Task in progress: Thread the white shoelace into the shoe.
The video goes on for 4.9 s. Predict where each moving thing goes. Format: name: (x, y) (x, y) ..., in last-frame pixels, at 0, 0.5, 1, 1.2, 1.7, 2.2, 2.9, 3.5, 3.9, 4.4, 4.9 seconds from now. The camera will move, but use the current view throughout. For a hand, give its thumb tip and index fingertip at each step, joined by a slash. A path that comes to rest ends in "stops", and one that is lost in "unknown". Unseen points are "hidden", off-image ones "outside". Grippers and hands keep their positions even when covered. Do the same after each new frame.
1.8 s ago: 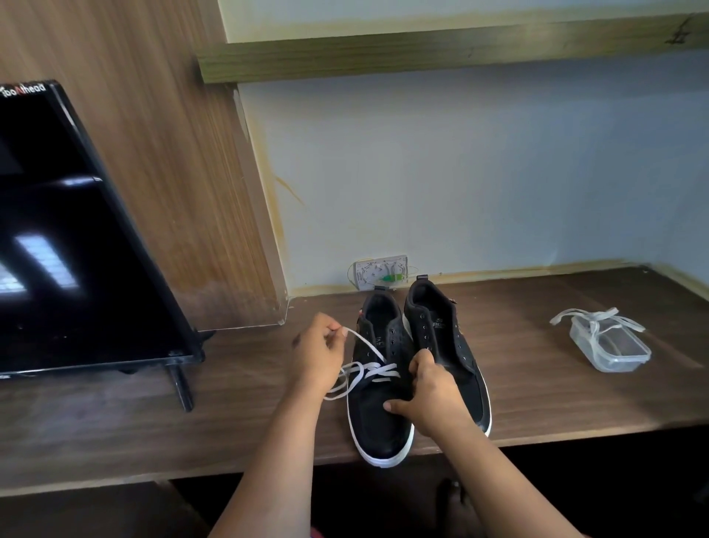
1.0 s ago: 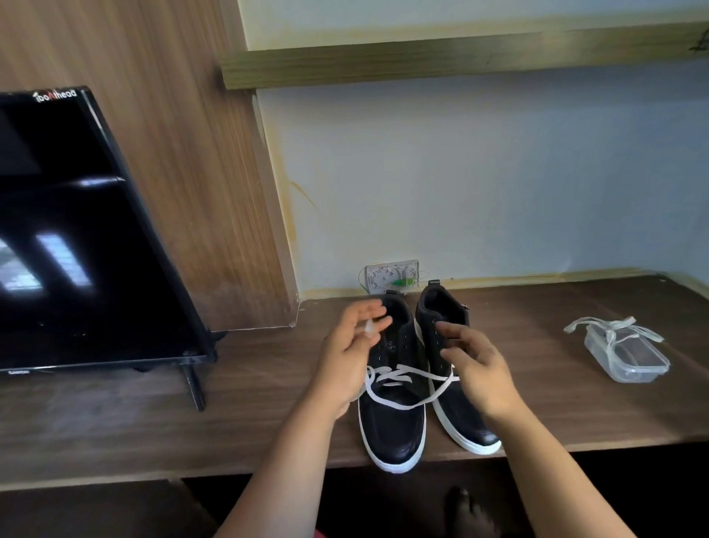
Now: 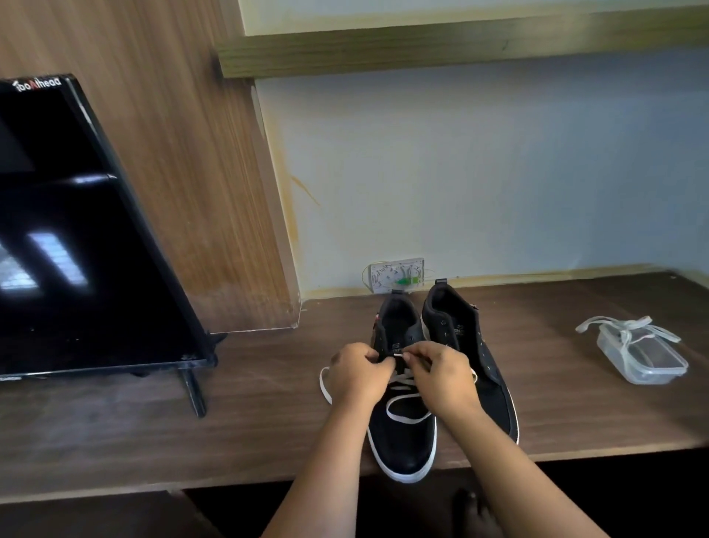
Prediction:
white shoelace: (401, 383) (388, 379) (388, 379) (388, 380) (366, 378) (385, 379) stops
left hand: (392, 355)/(384, 368) (389, 362)/(387, 366) (375, 360)/(375, 360) (380, 360)/(380, 362) (233, 344)/(234, 336) (372, 358)/(375, 360) (369, 343)/(367, 348) (384, 358)/(385, 368) (355, 351)/(363, 358) (361, 360)/(366, 347) (354, 359)/(362, 360)
right hand: (408, 354)/(403, 355) (396, 358)/(390, 359) (394, 365)/(389, 362) (394, 365)/(388, 362) (397, 364)/(393, 358) (398, 367)/(392, 355) (403, 362)/(393, 356) (399, 367)/(392, 361) (397, 364)/(397, 360) (414, 355)/(401, 348) (407, 356)/(403, 342)

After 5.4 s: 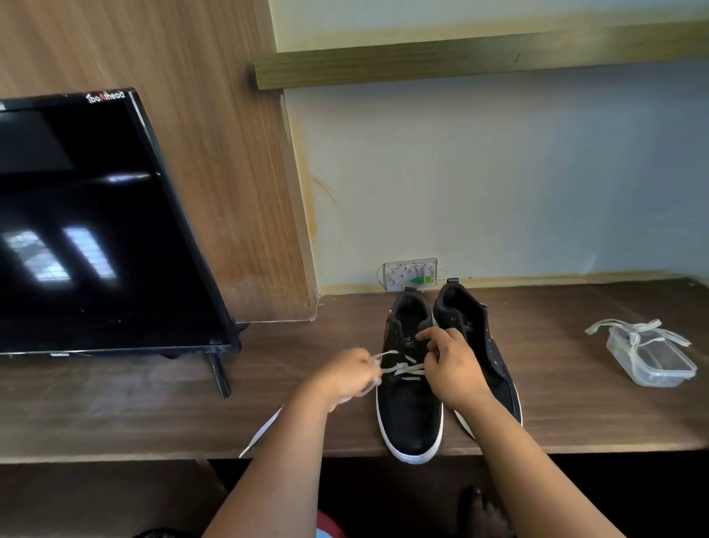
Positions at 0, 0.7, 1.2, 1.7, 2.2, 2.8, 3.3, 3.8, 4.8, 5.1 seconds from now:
white shoelace: (397, 369) (405, 370) (409, 373) (409, 370) (411, 373) (413, 372) (421, 372) (415, 369) (420, 369) (420, 367)
left hand: (379, 369)/(376, 378) (330, 306)/(337, 302) (392, 337)/(405, 339) (377, 381)/(391, 401) (411, 340)/(416, 353) (406, 343)/(406, 351) (417, 345)/(416, 345) (407, 344)/(416, 348) (408, 357)/(415, 351) (413, 360)/(415, 347)
right hand: (432, 353)/(415, 339) (437, 353)/(435, 368) (432, 325)/(417, 332) (428, 339)/(428, 330) (410, 344)/(413, 348) (424, 346)/(428, 341) (434, 349)/(430, 342) (479, 327)/(476, 325) (532, 315)/(535, 321) (433, 359)/(439, 353)

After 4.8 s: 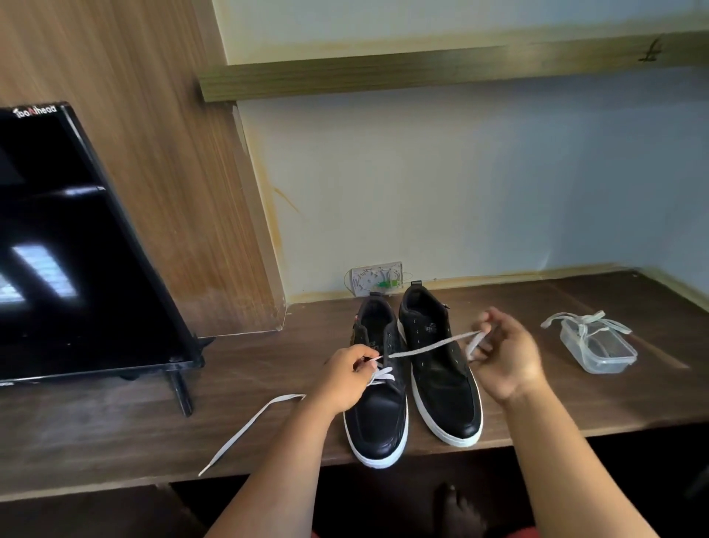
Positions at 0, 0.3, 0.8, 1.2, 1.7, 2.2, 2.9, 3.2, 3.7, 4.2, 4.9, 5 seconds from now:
white shoelace: (383, 374) (384, 372) (387, 372) (378, 374) (376, 374) (410, 384) (388, 422) (383, 374) (386, 373) (373, 374) stops
left hand: (372, 362)/(379, 356) (377, 365)/(379, 352) (382, 372)/(377, 361) (355, 355)/(353, 342) (349, 355)/(349, 364) (400, 344)/(394, 315) (434, 335)/(441, 348) (373, 329)/(372, 353) (397, 380)/(390, 409) (352, 352)/(352, 349) (362, 350)/(358, 354) (357, 352)/(356, 359)
right hand: (485, 314)/(487, 320) (395, 362)/(402, 356) (483, 328)/(476, 338) (422, 360)/(430, 372) (403, 348)/(406, 347) (429, 325)/(431, 347) (425, 339)/(428, 372) (458, 341)/(454, 363) (468, 304)/(452, 304) (412, 328)/(409, 339) (379, 334)/(376, 334) (375, 338)/(376, 338)

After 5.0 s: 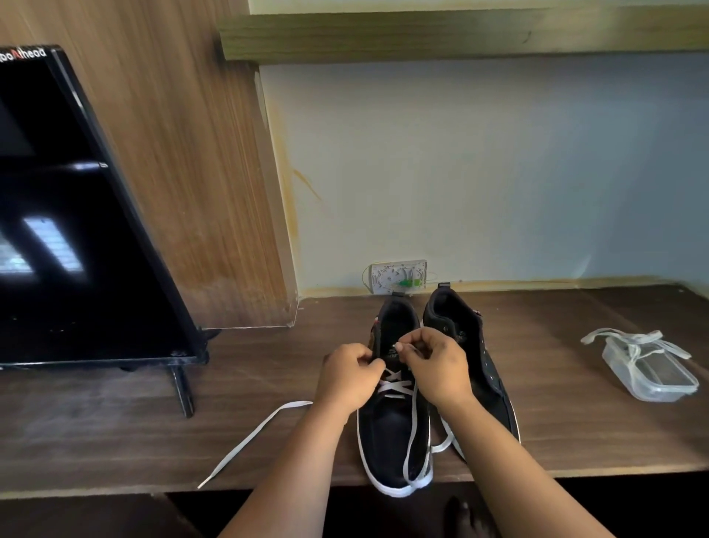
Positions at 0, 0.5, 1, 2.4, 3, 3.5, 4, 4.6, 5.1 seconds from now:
left hand: (379, 359)/(378, 367) (375, 334)/(377, 356) (371, 353)/(375, 353) (382, 362)/(380, 356) (357, 367)/(372, 373) (358, 362)/(376, 359) (354, 379)/(375, 376) (379, 381)/(377, 378) (372, 380)/(371, 381)
right hand: (400, 345)/(401, 346) (389, 350)/(399, 333) (403, 353)/(398, 327) (403, 349)/(400, 351) (523, 317)/(517, 312) (396, 359)/(394, 347) (461, 320)/(456, 325) (401, 363)/(411, 354) (441, 331)/(447, 334)

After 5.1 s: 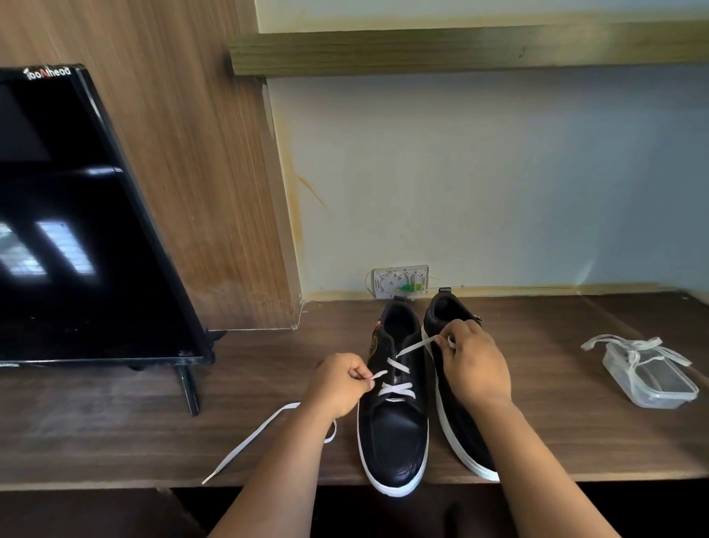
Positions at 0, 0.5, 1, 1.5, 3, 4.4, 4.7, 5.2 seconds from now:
white shoelace: (395, 387) (395, 389) (392, 390) (393, 396) (399, 395) (420, 437) (410, 394) (409, 391)
left hand: (373, 381)/(371, 383) (375, 356)/(365, 374) (354, 366)/(363, 367) (382, 334)/(381, 323) (383, 334)/(405, 360) (406, 355)/(399, 341) (397, 358)/(400, 347) (399, 360)/(403, 352)
right hand: (440, 334)/(446, 337) (420, 342)/(421, 357) (394, 357)/(367, 337) (399, 318)/(401, 310) (422, 349)/(413, 339) (422, 363)/(426, 362) (424, 363)/(421, 359) (427, 358)/(421, 357)

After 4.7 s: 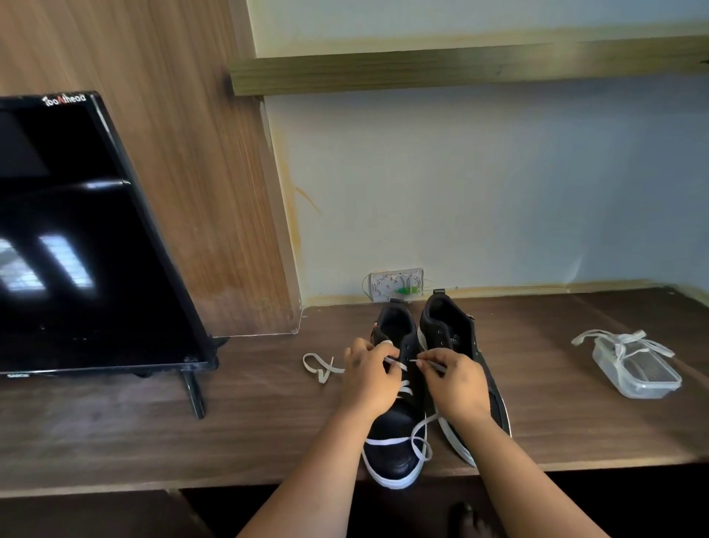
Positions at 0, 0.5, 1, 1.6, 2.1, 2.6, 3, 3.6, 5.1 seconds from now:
white shoelace: (408, 390) (406, 388) (412, 428) (419, 411) (422, 366) (415, 366) (401, 382) (397, 369) (392, 365)
left hand: (394, 357)/(397, 346) (396, 359)/(399, 351) (397, 356)/(398, 351) (404, 372)/(400, 361) (409, 358)/(401, 358) (409, 361)/(403, 361) (403, 331)/(400, 329) (383, 306)/(390, 301) (345, 333)/(330, 340)
right hand: (420, 361)/(417, 357) (422, 356)/(417, 355) (412, 359)/(408, 356) (412, 361)/(394, 331) (406, 338)/(397, 330) (398, 332)/(412, 337) (389, 238)/(379, 252) (411, 364)/(401, 342) (419, 357)/(409, 336)

